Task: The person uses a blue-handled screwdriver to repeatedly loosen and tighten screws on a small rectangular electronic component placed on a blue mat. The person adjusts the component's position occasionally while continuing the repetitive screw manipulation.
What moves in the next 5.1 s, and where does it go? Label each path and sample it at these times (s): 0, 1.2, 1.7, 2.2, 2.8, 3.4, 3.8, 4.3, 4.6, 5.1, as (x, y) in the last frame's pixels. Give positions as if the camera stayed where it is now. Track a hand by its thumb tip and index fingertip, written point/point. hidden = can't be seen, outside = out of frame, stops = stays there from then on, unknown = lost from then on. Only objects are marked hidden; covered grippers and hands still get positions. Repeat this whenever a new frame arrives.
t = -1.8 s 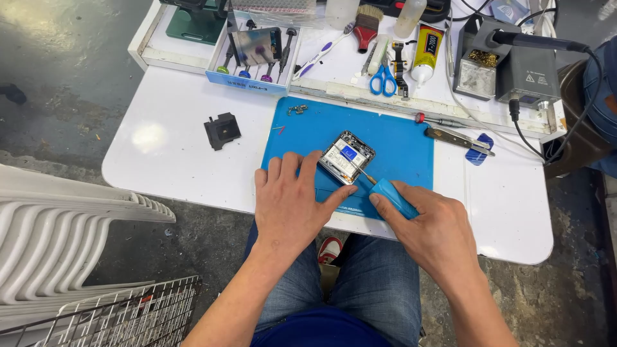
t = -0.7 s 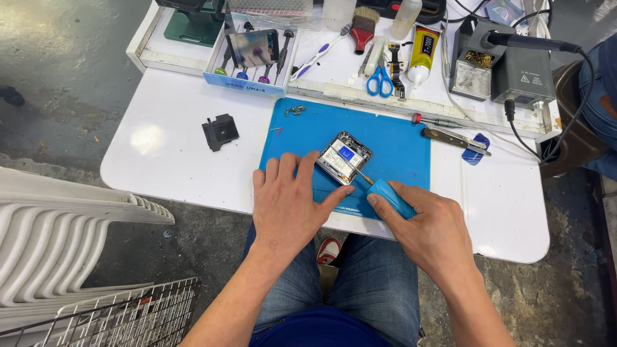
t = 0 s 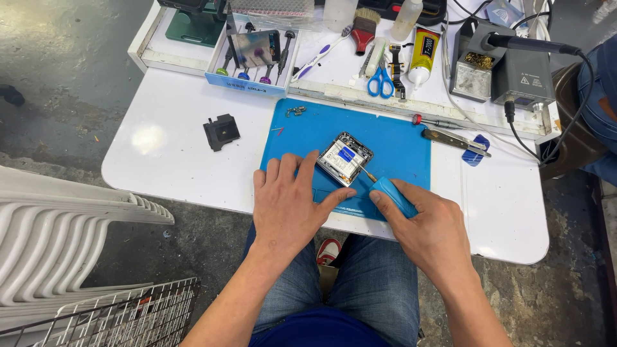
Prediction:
left hand: (353, 191)/(315, 156) (307, 171)/(299, 147) (265, 153)/(282, 174) (351, 192)/(313, 157) stops
right hand: (376, 193)/(390, 186) (371, 214)/(378, 196) (374, 204)/(386, 192) stops

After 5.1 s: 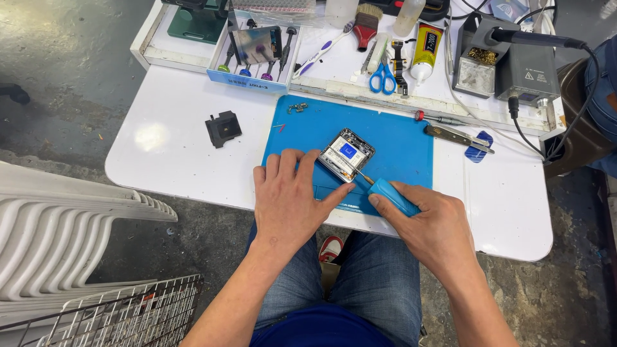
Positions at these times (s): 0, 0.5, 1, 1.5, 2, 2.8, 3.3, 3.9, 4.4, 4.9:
blue-handled screwdriver: (384, 189) (384, 188) (382, 190) (383, 190) (382, 189) (380, 205) (379, 201) (330, 298) (301, 315) (392, 214)
left hand: (353, 187)/(315, 154) (353, 186)/(315, 154) (353, 186)/(315, 154) (353, 186)/(315, 154) (353, 186)/(315, 154) (317, 172)/(314, 185) (251, 155)/(271, 179) (253, 288)/(265, 288) (231, 306)/(230, 312) (239, 272)/(228, 270)
right hand: (373, 197)/(389, 187) (373, 195)/(389, 187) (371, 197)/(387, 187) (371, 198)/(388, 188) (370, 198)/(386, 188) (371, 217)/(377, 192) (373, 218)/(379, 196) (324, 317)/(324, 289) (298, 331)/(290, 311) (382, 232)/(396, 205)

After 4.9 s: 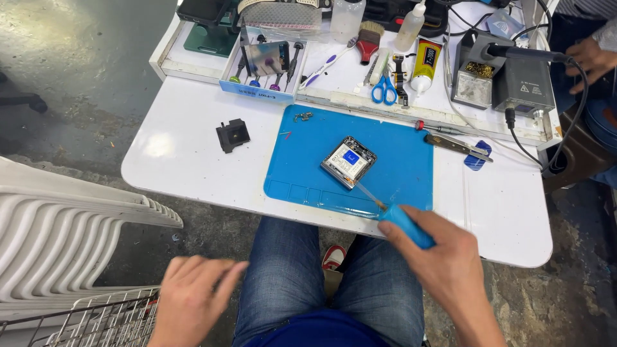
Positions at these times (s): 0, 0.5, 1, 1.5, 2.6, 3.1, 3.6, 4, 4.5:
blue-handled screwdriver: (394, 215) (385, 195) stops
left hand: (247, 270)/(236, 267) (358, 225)/(337, 172) (355, 220)/(337, 172) stops
right hand: (385, 232)/(398, 207) (379, 210)/(386, 193) (378, 212)/(390, 187) (377, 210)/(390, 188) (378, 211)/(390, 189) (379, 207)/(389, 191) (378, 208)/(389, 190) (379, 207)/(388, 192) (379, 207)/(392, 189)

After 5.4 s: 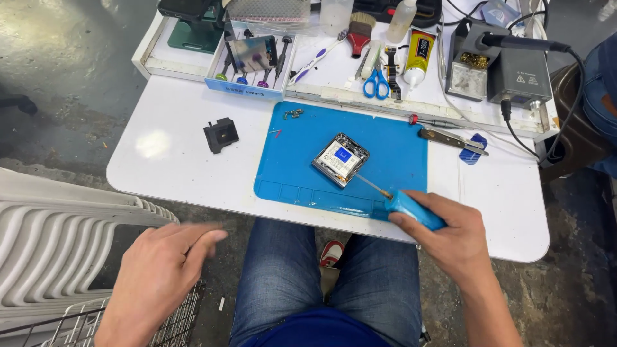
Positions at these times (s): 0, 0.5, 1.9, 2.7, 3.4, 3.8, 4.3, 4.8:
blue-handled screwdriver: (400, 201) (407, 195) (378, 194) stops
left hand: (215, 238)/(219, 239) (322, 141)/(315, 151) (346, 193)/(307, 161) stops
right hand: (396, 220)/(401, 195) (402, 204)/(408, 191) (367, 202)/(383, 188) stops

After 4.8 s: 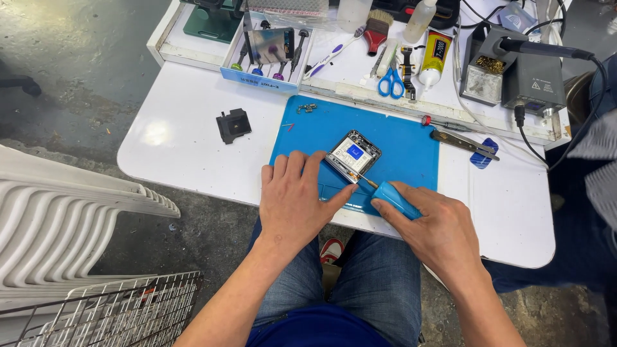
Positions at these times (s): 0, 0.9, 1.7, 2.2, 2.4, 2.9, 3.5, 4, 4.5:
blue-handled screwdriver: (387, 192) (386, 192) (386, 192) (386, 190) (387, 191) (386, 192) (385, 190) (383, 233) (399, 225)
left hand: (354, 188)/(321, 156) (355, 188)/(321, 156) (355, 189)/(320, 157) (356, 188)/(321, 156) (356, 188)/(321, 156) (355, 188)/(320, 156) (355, 188)/(321, 156) (317, 206)/(310, 215) (191, 228)/(200, 235)
right hand: (379, 203)/(391, 189) (380, 204)/(391, 190) (381, 202)/(393, 188) (380, 202)/(392, 187) (380, 202)/(393, 188) (379, 203)/(391, 188) (380, 204)/(392, 188) (382, 253)/(381, 214) (396, 248)/(398, 210)

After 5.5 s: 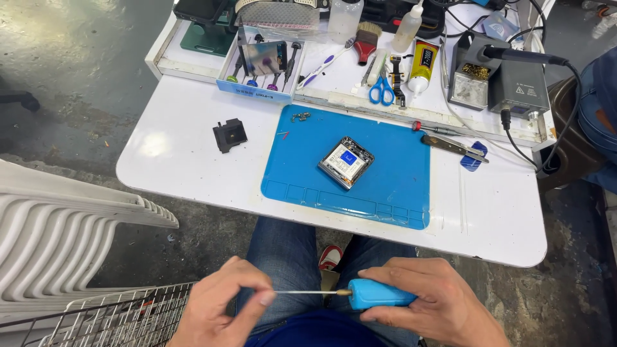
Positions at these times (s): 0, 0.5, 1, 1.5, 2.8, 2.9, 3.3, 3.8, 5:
blue-handled screwdriver: (361, 293) (450, 227) (455, 216) (395, 191) (386, 186) (386, 186) (385, 186) (386, 187) (386, 206)
small opened phone with white battery and blue sticker: (346, 162) (346, 162) (358, 158) (353, 166) stops
left hand: (261, 286)/(261, 293) (235, 255)/(210, 253) (356, 182)/(354, 128) (350, 185)/(324, 139) (344, 181)/(329, 153) (344, 181)/(329, 153) (344, 180)/(329, 154) (344, 180)/(329, 154) (329, 172)/(327, 171)
right hand: (367, 315)/(360, 271) (451, 240)/(458, 219) (454, 230)/(448, 215) (390, 199)/(404, 191) (378, 191)/(394, 187) (378, 190)/(394, 186) (378, 191)/(394, 186) (379, 192)/(394, 187) (380, 211)/(385, 194)

